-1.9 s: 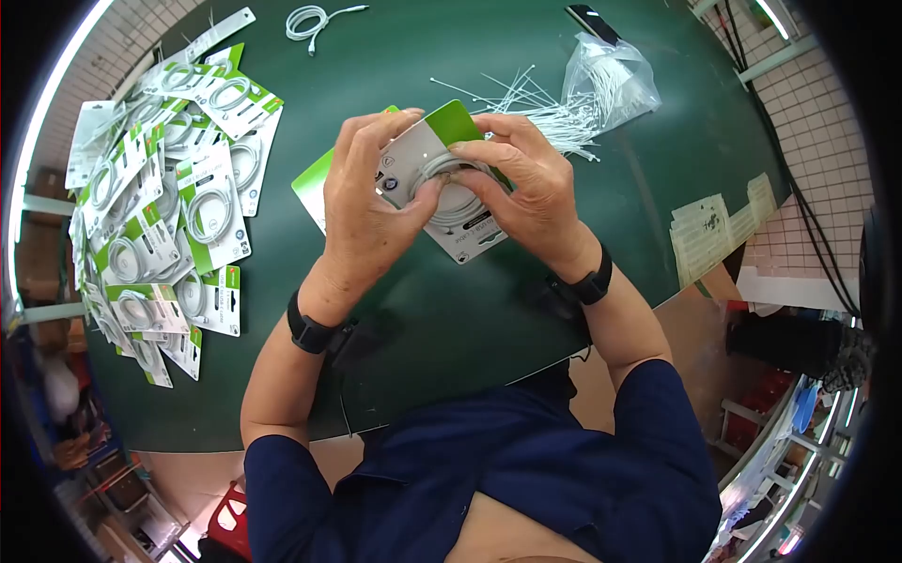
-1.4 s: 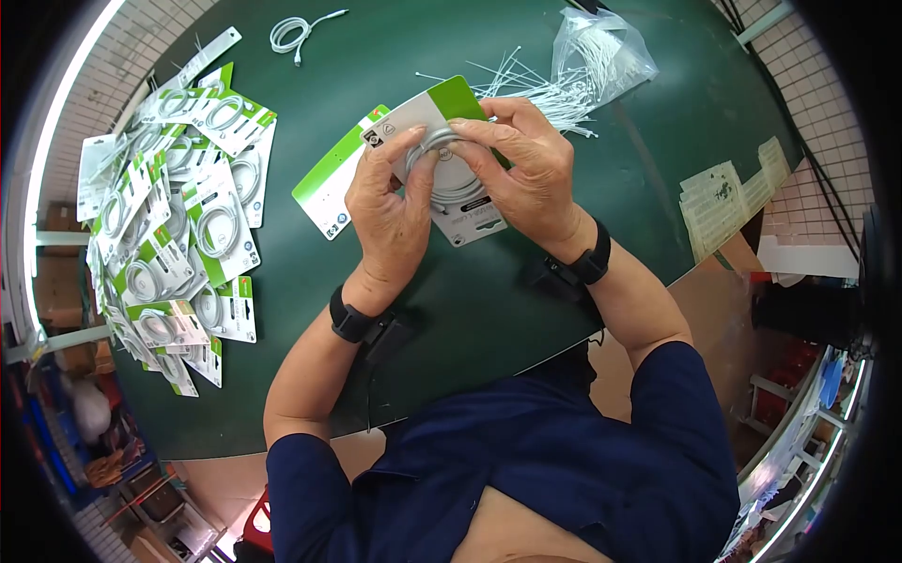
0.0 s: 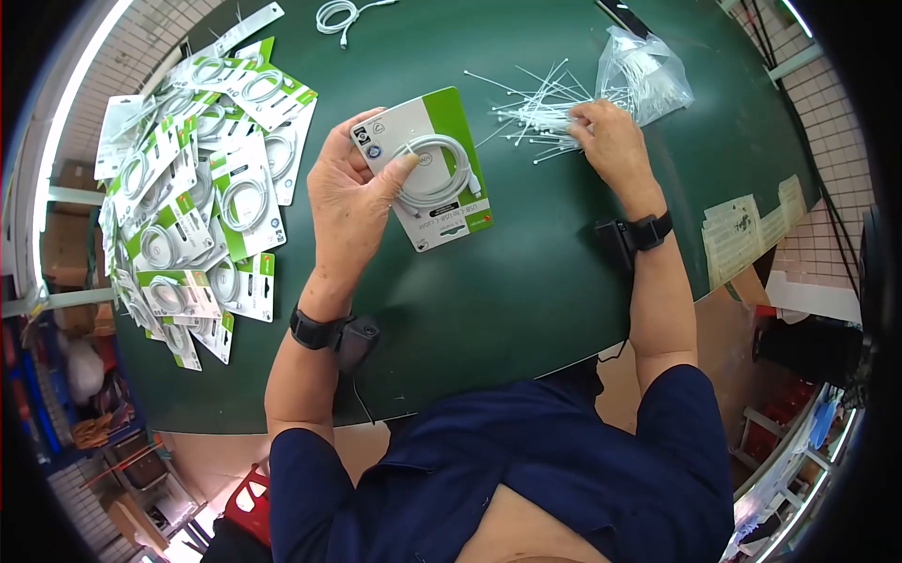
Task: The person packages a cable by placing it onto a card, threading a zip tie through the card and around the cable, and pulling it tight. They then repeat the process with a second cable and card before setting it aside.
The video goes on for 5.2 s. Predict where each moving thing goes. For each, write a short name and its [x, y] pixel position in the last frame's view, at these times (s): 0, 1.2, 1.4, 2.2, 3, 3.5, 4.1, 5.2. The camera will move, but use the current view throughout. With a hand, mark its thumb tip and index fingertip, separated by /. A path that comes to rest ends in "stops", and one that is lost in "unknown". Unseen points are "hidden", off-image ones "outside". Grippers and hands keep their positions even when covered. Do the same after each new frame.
green and white packaging card: [426, 169] [480, 177] [458, 165] [434, 164] [438, 166] [443, 165] [445, 164] [516, 249]
coiled white cable: [433, 172] hidden hidden hidden hidden hidden hidden [515, 266]
white zip tie: hidden [521, 113] [520, 113] [536, 198] [527, 181] [542, 168] [533, 186] [549, 152]
left hand: [412, 154]/[381, 114] [473, 211]/[449, 194] [455, 187]/[432, 183] [450, 191]/[434, 194] [454, 195]/[440, 198] [456, 198]/[443, 200] [455, 197]/[444, 202] [509, 223]/[496, 213]
right hand: [571, 125]/[573, 111] [565, 106]/[557, 102] [543, 123]/[537, 118] [492, 197]/[495, 182] [495, 187]/[493, 177] [502, 180]/[502, 175] [496, 190]/[496, 183] [528, 198]/[526, 196]

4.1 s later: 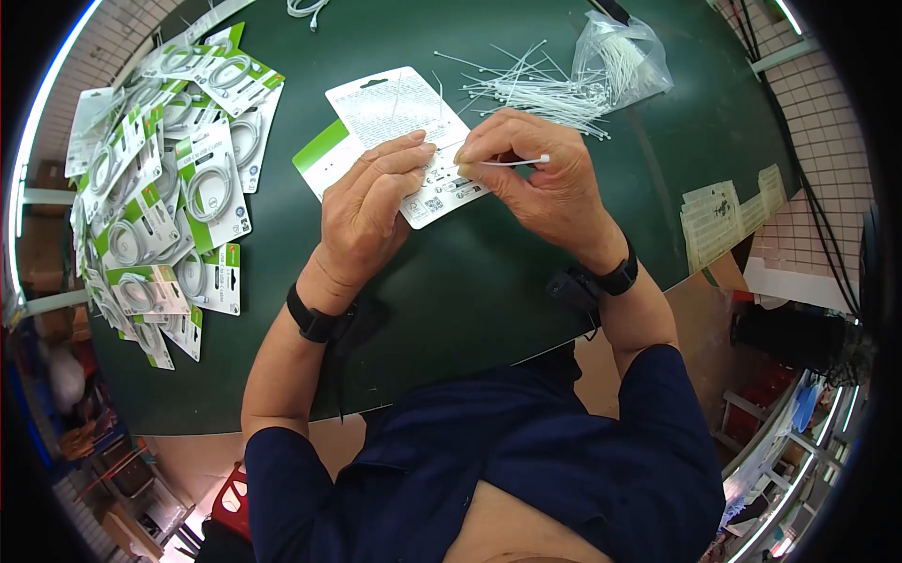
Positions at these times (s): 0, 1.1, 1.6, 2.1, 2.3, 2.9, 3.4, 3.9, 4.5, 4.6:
green and white packaging card: [411, 142] [486, 229] [424, 186] [434, 180] [421, 167] [401, 148] [412, 149] [429, 165] [444, 177] [442, 174]
coiled white cable: hidden [486, 247] [428, 182] [433, 171] [425, 165] [411, 141] [422, 144] [433, 162] [449, 172] [448, 170]
white zip tie: [505, 163] [522, 125] [398, 94] [425, 148] [425, 126] [413, 145] [420, 156] [448, 151] [459, 107] [463, 103]
left hand: [422, 177]/[410, 182] [479, 200]/[465, 190] [386, 111]/[390, 104] [399, 105]/[401, 97] [403, 115]/[398, 95] [376, 110]/[391, 90] [386, 119]/[400, 98] [408, 130]/[412, 100] [425, 139]/[429, 110] [424, 139]/[425, 107]
right hand: [465, 168]/[465, 161] [499, 174]/[497, 171] [502, 90]/[504, 65] [448, 147]/[435, 139] [441, 131]/[438, 122] [421, 178]/[429, 179] [422, 213]/[437, 209] [434, 153]/[439, 143] [466, 121]/[454, 100] [464, 136]/[449, 117]

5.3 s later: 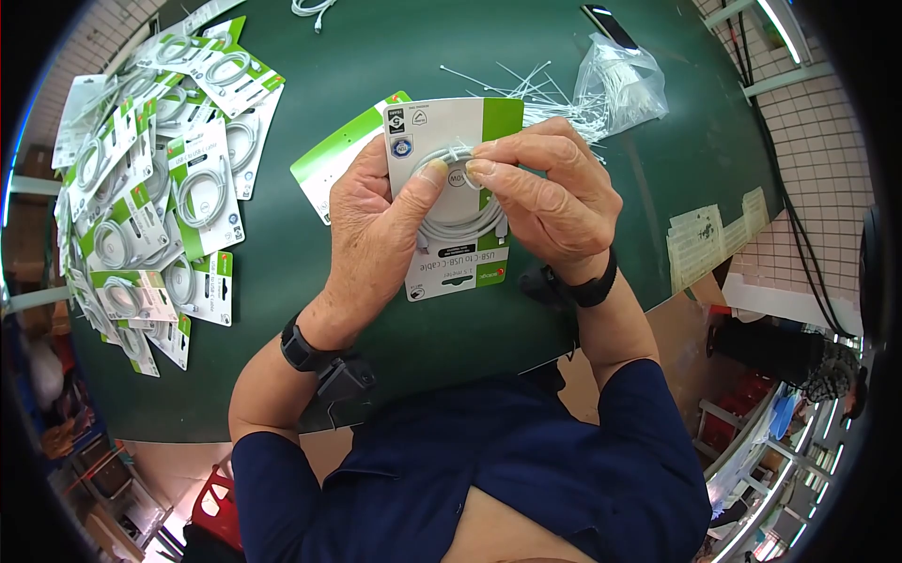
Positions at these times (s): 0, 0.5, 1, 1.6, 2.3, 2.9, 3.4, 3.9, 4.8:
green and white packaging card: [454, 198] [454, 198] [451, 202] [450, 202] [482, 213] [473, 220] [450, 228] [423, 186] [458, 145]
coiled white cable: [458, 193] [455, 195] [457, 203] [455, 205] [485, 226] [477, 228] [455, 235] [424, 179] [456, 143]
white zip tie: [472, 152] [462, 158] [472, 164] [471, 174] [488, 203] [473, 189] hidden hidden hidden
left hand: [438, 163]/[438, 128] [437, 165]/[439, 131] [447, 175]/[446, 140] [451, 177]/[444, 145] [473, 209]/[465, 163] [472, 201]/[458, 155] [461, 193]/[439, 169] [410, 138]/[392, 115] [470, 213]/[479, 171]
right hand: [477, 173]/[478, 165] [471, 173]/[471, 167] [476, 153]/[479, 144] [477, 162]/[471, 150] [493, 158]/[480, 161] [469, 147]/[484, 149] [461, 136]/[479, 128] [435, 172]/[428, 145] [475, 127]/[475, 114]

